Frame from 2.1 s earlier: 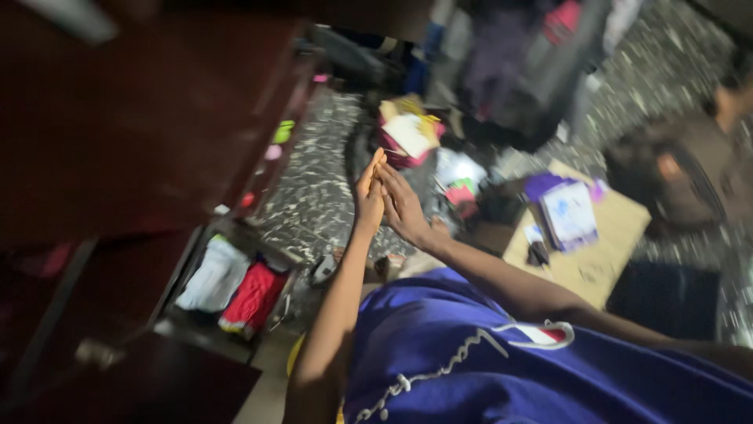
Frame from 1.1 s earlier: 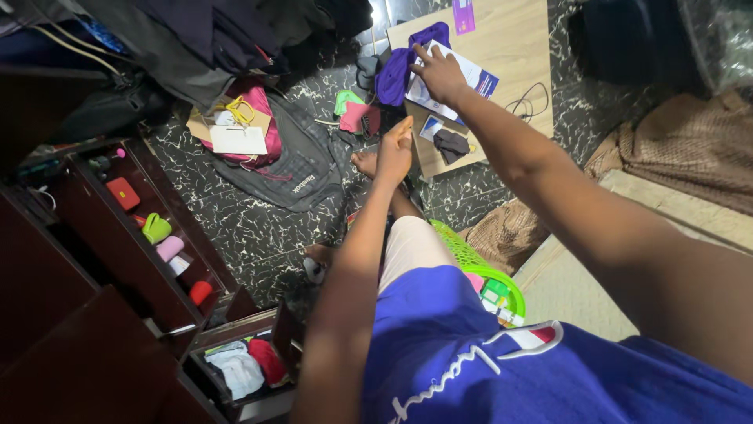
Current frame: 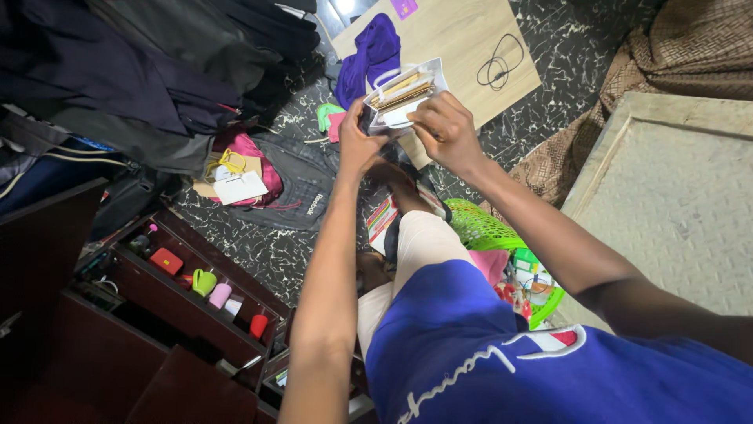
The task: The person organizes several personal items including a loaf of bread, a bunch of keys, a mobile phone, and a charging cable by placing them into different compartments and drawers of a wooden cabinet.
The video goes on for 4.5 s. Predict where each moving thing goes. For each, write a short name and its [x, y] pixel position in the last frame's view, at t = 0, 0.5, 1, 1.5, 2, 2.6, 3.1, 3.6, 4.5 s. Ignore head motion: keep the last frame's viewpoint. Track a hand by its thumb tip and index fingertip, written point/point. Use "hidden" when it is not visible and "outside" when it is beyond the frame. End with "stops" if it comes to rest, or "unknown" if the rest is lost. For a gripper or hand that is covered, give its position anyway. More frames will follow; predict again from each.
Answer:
white and blue paper bag: [405, 97] [370, 123] [329, 159] [237, 286] outside [312, 417] [306, 395] [305, 384] outside
purple underwear: [368, 57] [362, 66] [338, 82] [264, 176] [280, 310] [298, 324] [309, 314] [312, 308] outside
left hand: [397, 132]/[382, 96] [361, 150]/[346, 130] [322, 184]/[307, 169] [237, 322]/[215, 309] outside outside/[323, 418] [316, 406]/[318, 388] [313, 389]/[325, 369] outside
right hand: [415, 127]/[413, 116] [381, 59]/[361, 36] [338, 82]/[344, 79] [246, 310]/[192, 283] outside outside/[283, 417] [296, 398]/[290, 393] [298, 386]/[284, 389] outside

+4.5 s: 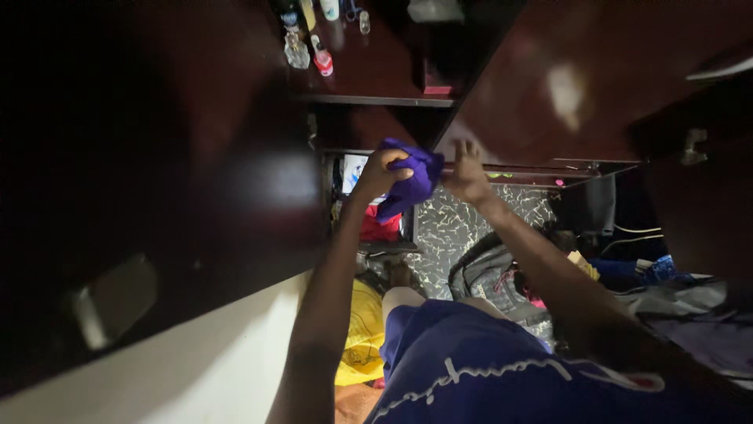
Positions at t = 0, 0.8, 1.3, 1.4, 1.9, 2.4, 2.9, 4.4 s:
purple underwear: [408, 177] [408, 151] [409, 133] [409, 125] [403, 154] [389, 133] [376, 170] [370, 215]
left hand: [409, 177]/[408, 161] [393, 142]/[397, 128] [359, 133]/[353, 119] [361, 134]/[354, 123] [327, 121]/[323, 118] [392, 105]/[382, 143] [374, 148]/[363, 148] [360, 218]/[350, 209]
right hand: [437, 191]/[426, 153] [427, 155]/[416, 122] [468, 129]/[473, 109] [477, 120]/[478, 98] [476, 115]/[488, 102] [398, 155]/[395, 127] [426, 144]/[413, 155] [389, 215]/[385, 196]

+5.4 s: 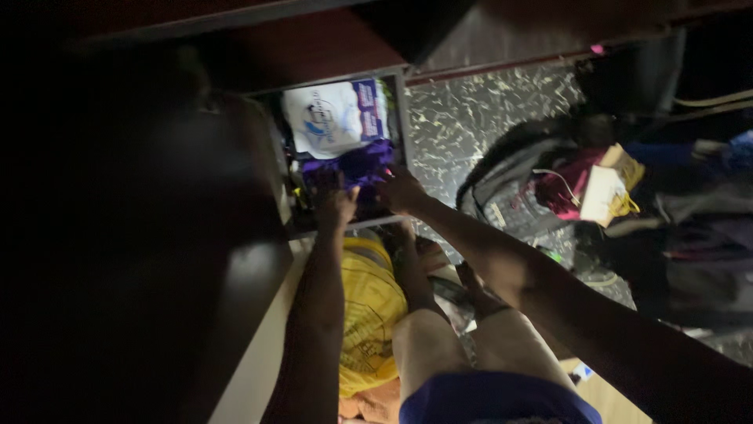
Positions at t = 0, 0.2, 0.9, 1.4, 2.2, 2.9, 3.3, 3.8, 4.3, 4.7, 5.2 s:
small dark grey cloth: hidden hidden [572, 386] [572, 386] [572, 386] [577, 385] [637, 394] [684, 387] [701, 390] [636, 385] [605, 360]
left hand: [355, 186]/[333, 166] [333, 199]/[318, 196] [499, 202]/[511, 190] [634, 291]/[626, 295] [648, 341]/[629, 333] [597, 352]/[586, 344] [654, 399]/[665, 388] [694, 372]/[654, 363] [720, 412]/[701, 406] [675, 382]/[653, 382] [636, 364]/[625, 367]
right hand: [378, 201]/[373, 181] [391, 205]/[393, 189] [565, 237]/[554, 207] [711, 342]/[708, 317] [692, 371]/[692, 359] [589, 396]/[591, 397] [663, 415]/[666, 416] outside outside [677, 415]/[671, 414] [603, 379]/[609, 393]

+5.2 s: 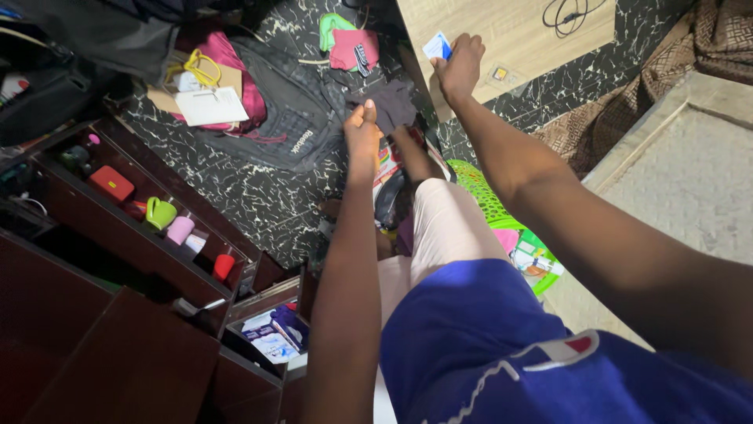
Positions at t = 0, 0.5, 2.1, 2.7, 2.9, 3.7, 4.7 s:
small dark grey cloth: [388, 106] [392, 88] [427, 48] [392, 49] [380, 58] [380, 69] hidden
white and blue card: [438, 49] [474, 80] hidden hidden hidden [433, 48] [371, 90]
purple card: hidden hidden hidden hidden hidden [414, 34] [330, 115]
small clear plastic case: [502, 75] [502, 75] [447, 61] [419, 59] [408, 64] [391, 60] [338, 73]
left hand: [369, 99]/[379, 114] [385, 87]/[375, 87] [450, 55]/[449, 58] [412, 62]/[413, 55] [403, 67]/[403, 59] [393, 67]/[389, 64] [341, 114]/[342, 110]
right hand: [433, 60]/[454, 48] [472, 85]/[478, 84] unknown

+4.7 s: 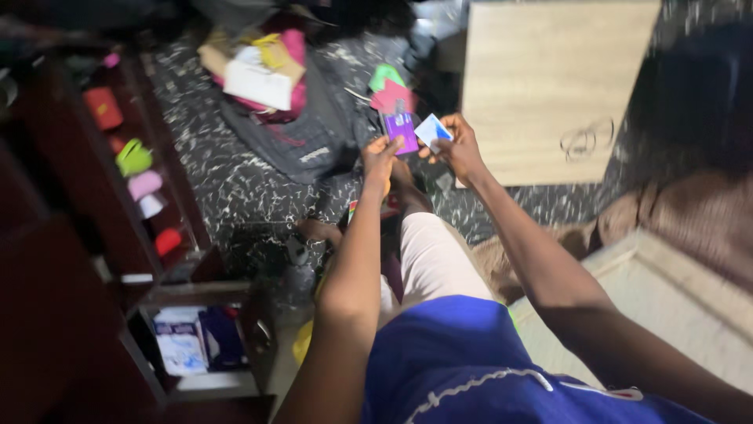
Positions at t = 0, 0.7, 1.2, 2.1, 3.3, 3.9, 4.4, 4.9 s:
small dark grey cloth: hidden hidden hidden [227, 384] [230, 380] [210, 388] [192, 395] [209, 401]
white and blue card: [432, 132] [216, 323] [215, 380] hidden hidden hidden hidden hidden
purple card: [401, 133] [218, 318] [205, 383] hidden hidden hidden hidden hidden
small clear plastic case: [395, 111] [207, 298] [195, 382] [215, 385] [219, 380] [201, 392] [183, 368] hidden
left hand: [401, 139]/[401, 137] [235, 310]/[239, 304] [214, 386]/[217, 379] [215, 392]/[223, 379] [220, 387]/[230, 375] [206, 394]/[207, 384] [193, 399]/[194, 390] [211, 407]/[213, 395]
right hand: [432, 141]/[437, 130] [216, 332]/[214, 327] [207, 386]/[211, 381] [218, 323]/[218, 316] [204, 343]/[207, 345] [187, 395]/[188, 390] [172, 370]/[175, 365] [172, 320]/[177, 317]

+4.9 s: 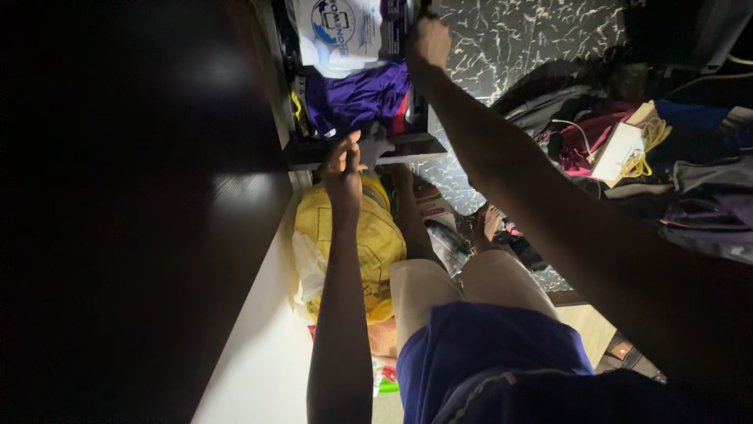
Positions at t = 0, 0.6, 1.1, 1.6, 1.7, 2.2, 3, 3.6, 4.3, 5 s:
small dark grey cloth: [372, 145] [363, 116] [336, 109] [338, 113] [339, 26] [339, 26] [339, 26] [339, 26] [339, 26] hidden
dark wooden drawer: [355, 75] [355, 75] [355, 75] [355, 75] [355, 75] [350, 78] [354, 19] [352, 26] [346, 6] [357, 0]
left hand: [355, 144]/[355, 133] [354, 126]/[343, 104] [349, 136]/[330, 121] [344, 171]/[309, 181] [347, 169]/[318, 171] [358, 157]/[360, 160] [356, 86]/[355, 101] [414, 85]/[412, 97] [406, 33]/[408, 39] [423, 7]/outside
right hand: [420, 23]/[418, 29] [379, 124]/[388, 122] [356, 115]/[357, 97] [368, 146]/[357, 121] [368, 144]/[357, 118] [419, 173]/[414, 160] [422, 96]/[456, 72] [430, 95]/[425, 95] [433, 54]/[425, 47] [424, 15]/outside

